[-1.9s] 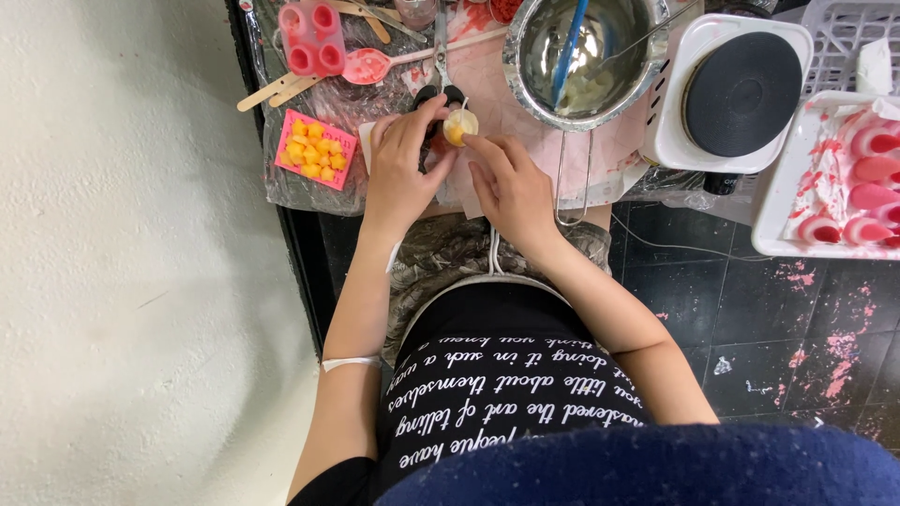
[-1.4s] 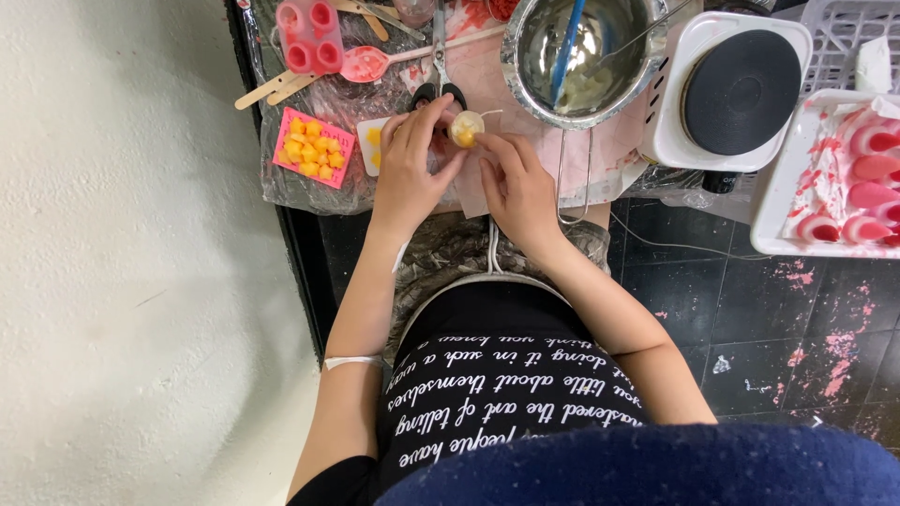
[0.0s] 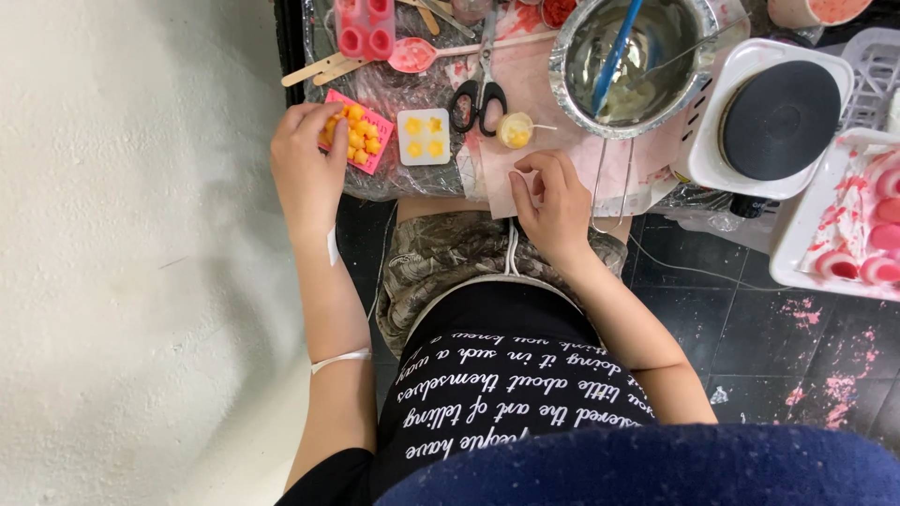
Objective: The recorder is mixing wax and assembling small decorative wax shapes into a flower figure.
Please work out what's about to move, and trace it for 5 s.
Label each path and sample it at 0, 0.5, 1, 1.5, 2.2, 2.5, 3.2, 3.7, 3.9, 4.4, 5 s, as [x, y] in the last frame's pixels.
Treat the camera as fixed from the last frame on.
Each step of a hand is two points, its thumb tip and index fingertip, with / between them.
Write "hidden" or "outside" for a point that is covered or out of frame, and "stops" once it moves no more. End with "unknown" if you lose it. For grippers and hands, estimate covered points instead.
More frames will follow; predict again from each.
yellow wax star: hidden [360, 116] [504, 134] [505, 159] [503, 133] [505, 135] [507, 132] [514, 129] hidden hidden hidden
left hand: [343, 122]/[337, 108] [346, 118]/[348, 102] [501, 140]/[498, 124] [500, 169]/[495, 148] [498, 146]/[504, 120] [502, 148]/[505, 124] [497, 140]/[500, 122] [508, 137]/[508, 123] stops
right hand: [512, 175]/[524, 167] [520, 174]/[530, 163] [525, 164]/[540, 149] [512, 169]/[519, 154] [523, 165]/[542, 140] [520, 163]/[540, 134] [508, 157]/[530, 118] [523, 143]/[536, 122] [518, 141]/[536, 123] [523, 139]/[533, 124] [529, 140]/[536, 129]

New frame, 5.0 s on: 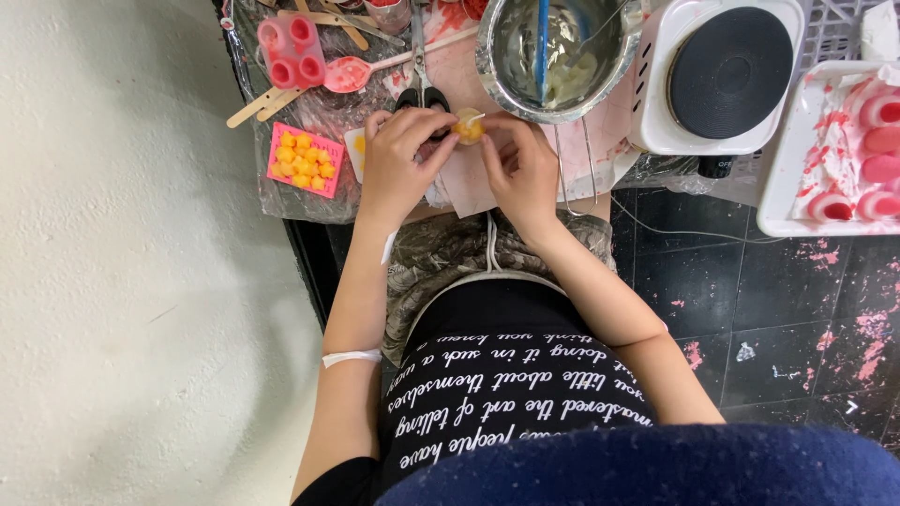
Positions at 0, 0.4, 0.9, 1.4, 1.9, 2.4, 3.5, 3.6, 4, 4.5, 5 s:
small cream candle with wick: [468, 125] [468, 124] [473, 126] [472, 149] [478, 156] stops
yellow wax star: hidden hidden hidden hidden [300, 165] [464, 165] [453, 161] stops
thin metal spatula: [602, 27] [602, 27] [602, 27] [602, 27] [602, 27] [602, 27] [600, 31] [598, 39] [589, 68] [621, 71] [577, 109]
left hand: [455, 138]/[451, 124] [455, 137]/[452, 127] [293, 166]/[279, 149] [312, 191]/[295, 164] [310, 178]/[290, 160] [473, 176]/[461, 153] [456, 174]/[448, 155] [454, 174]/[447, 155] stops
right hand: [483, 137]/[488, 124] [483, 136]/[487, 126] [475, 159]/[501, 133] [467, 167]/[486, 125] [474, 177]/[485, 125] [478, 183]/[491, 125] outside unknown

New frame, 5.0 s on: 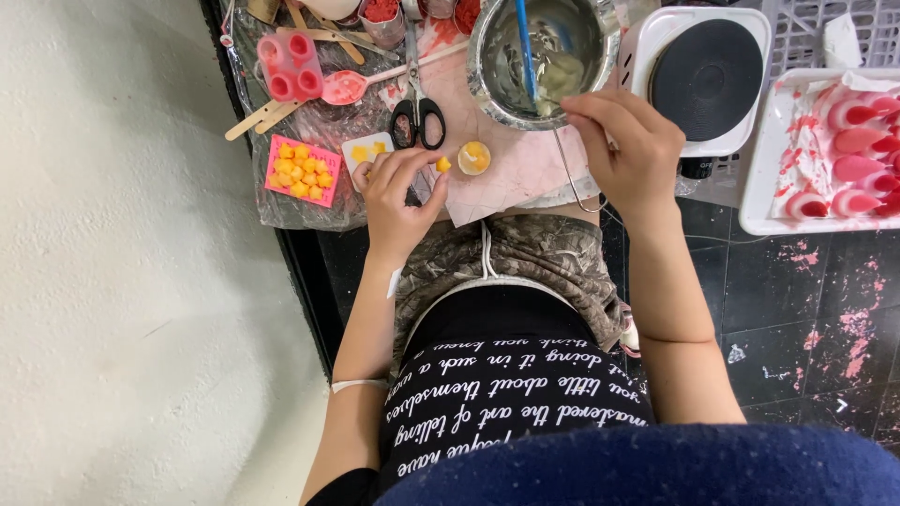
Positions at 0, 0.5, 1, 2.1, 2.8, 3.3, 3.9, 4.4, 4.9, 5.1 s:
yellow wax star: [443, 164] [443, 165] [445, 167] [450, 169] [449, 169] [462, 165] stops
thin metal spatula: [565, 104] [615, 92] [531, 175] [510, 180] [511, 180] [578, 176] stops
left hand: [446, 177]/[436, 159] [445, 176]/[434, 158] [447, 180]/[437, 160] [453, 180]/[443, 163] [453, 181]/[444, 163] [464, 177]/[455, 159] stops
right hand: [577, 102]/[573, 99] [673, 74]/[660, 74] [591, 165]/[587, 172] [540, 186]/[549, 184] [545, 181]/[553, 181] [646, 189]/[647, 183] stops

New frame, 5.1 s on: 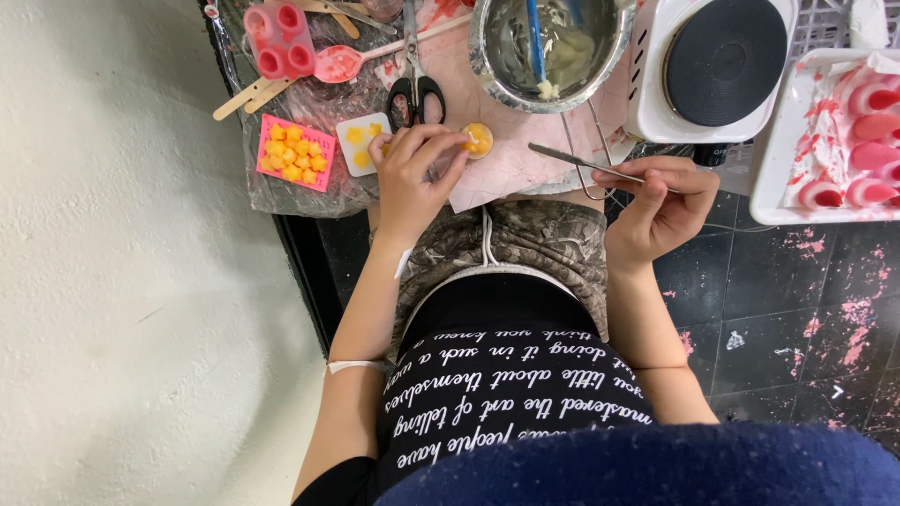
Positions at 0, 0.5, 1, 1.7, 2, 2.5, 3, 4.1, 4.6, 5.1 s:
thin metal spatula: [591, 166] [592, 164] [574, 168] [576, 166] [605, 144] [562, 61] stops
right hand: [661, 179]/[662, 174] [663, 177]/[664, 172] [640, 173]/[639, 171] [635, 167]/[637, 165] [661, 150]/[660, 147] [543, 137]/[552, 117] [487, 159]/[494, 137] [486, 150]/[491, 144] stops

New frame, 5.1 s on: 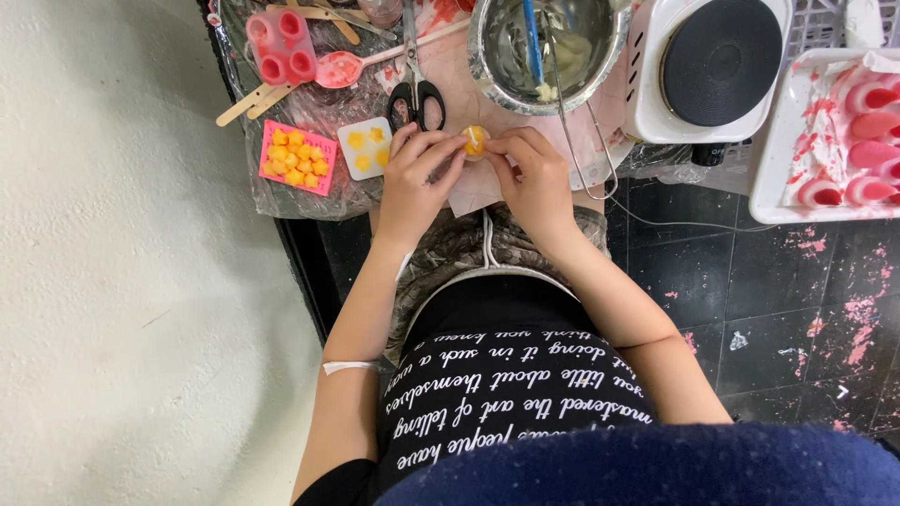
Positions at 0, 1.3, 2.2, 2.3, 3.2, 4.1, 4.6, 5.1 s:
small cream candle with wick: [475, 142] [473, 145] [466, 158] stops
left hand: [461, 156]/[462, 140] [462, 162]/[456, 137] [481, 180]/[439, 127] [475, 180]/[438, 127] [471, 178]/[436, 130] [464, 167]/[462, 140] [451, 165]/[453, 142] [456, 169]/[454, 138]
right hand: [488, 153]/[489, 144] [490, 155]/[491, 141] [494, 164]/[495, 138] [494, 165]/[495, 141] [503, 161]/[500, 138] [490, 165]/[492, 143] [472, 168]/[475, 152] [474, 166]/[478, 146]

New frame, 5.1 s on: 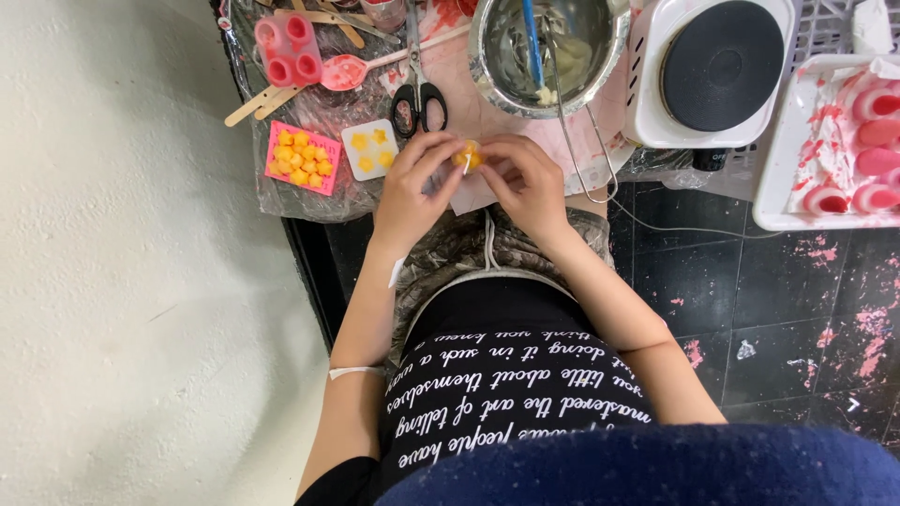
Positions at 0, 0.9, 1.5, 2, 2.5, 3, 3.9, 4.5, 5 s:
small cream candle with wick: [467, 156] [466, 159] [466, 163] [466, 164] [466, 164] [466, 163] [378, 169] [448, 177] [479, 173]
thin metal spatula: [553, 67] [561, 75] [550, 85] [551, 86] [551, 86] [551, 86] [494, 114] [500, 105] [500, 105]
steel melting pot with wire handle: [547, 45] [547, 45] [547, 45] [547, 45] [547, 45] [547, 45] [475, 70] [488, 64] [488, 64]
blue plastic spoon: [533, 38] [533, 38] [533, 38] [533, 38] [533, 38] [533, 38] [447, 24] [458, 27] [458, 27]
flat pink plastic tool: hidden hidden hidden hidden hidden hidden [596, 37] [577, 20] [616, 53]
left hand: [462, 171]/[460, 140] [478, 177]/[453, 122] [478, 184]/[467, 148] [362, 105]/[372, 84] [445, 101]/[452, 94] [469, 184]/[456, 128] [394, 184]/[323, 136] [453, 196]/[409, 140] [487, 190]/[449, 138]
right hand: [480, 168]/[484, 148] [585, 118]/[565, 107] [558, 120]/[554, 113] [524, 192]/[495, 182] [556, 175]/[565, 142] [572, 151]/[590, 106] [523, 163]/[539, 114] [593, 37]/[596, 6] [631, 83]/[641, 70]

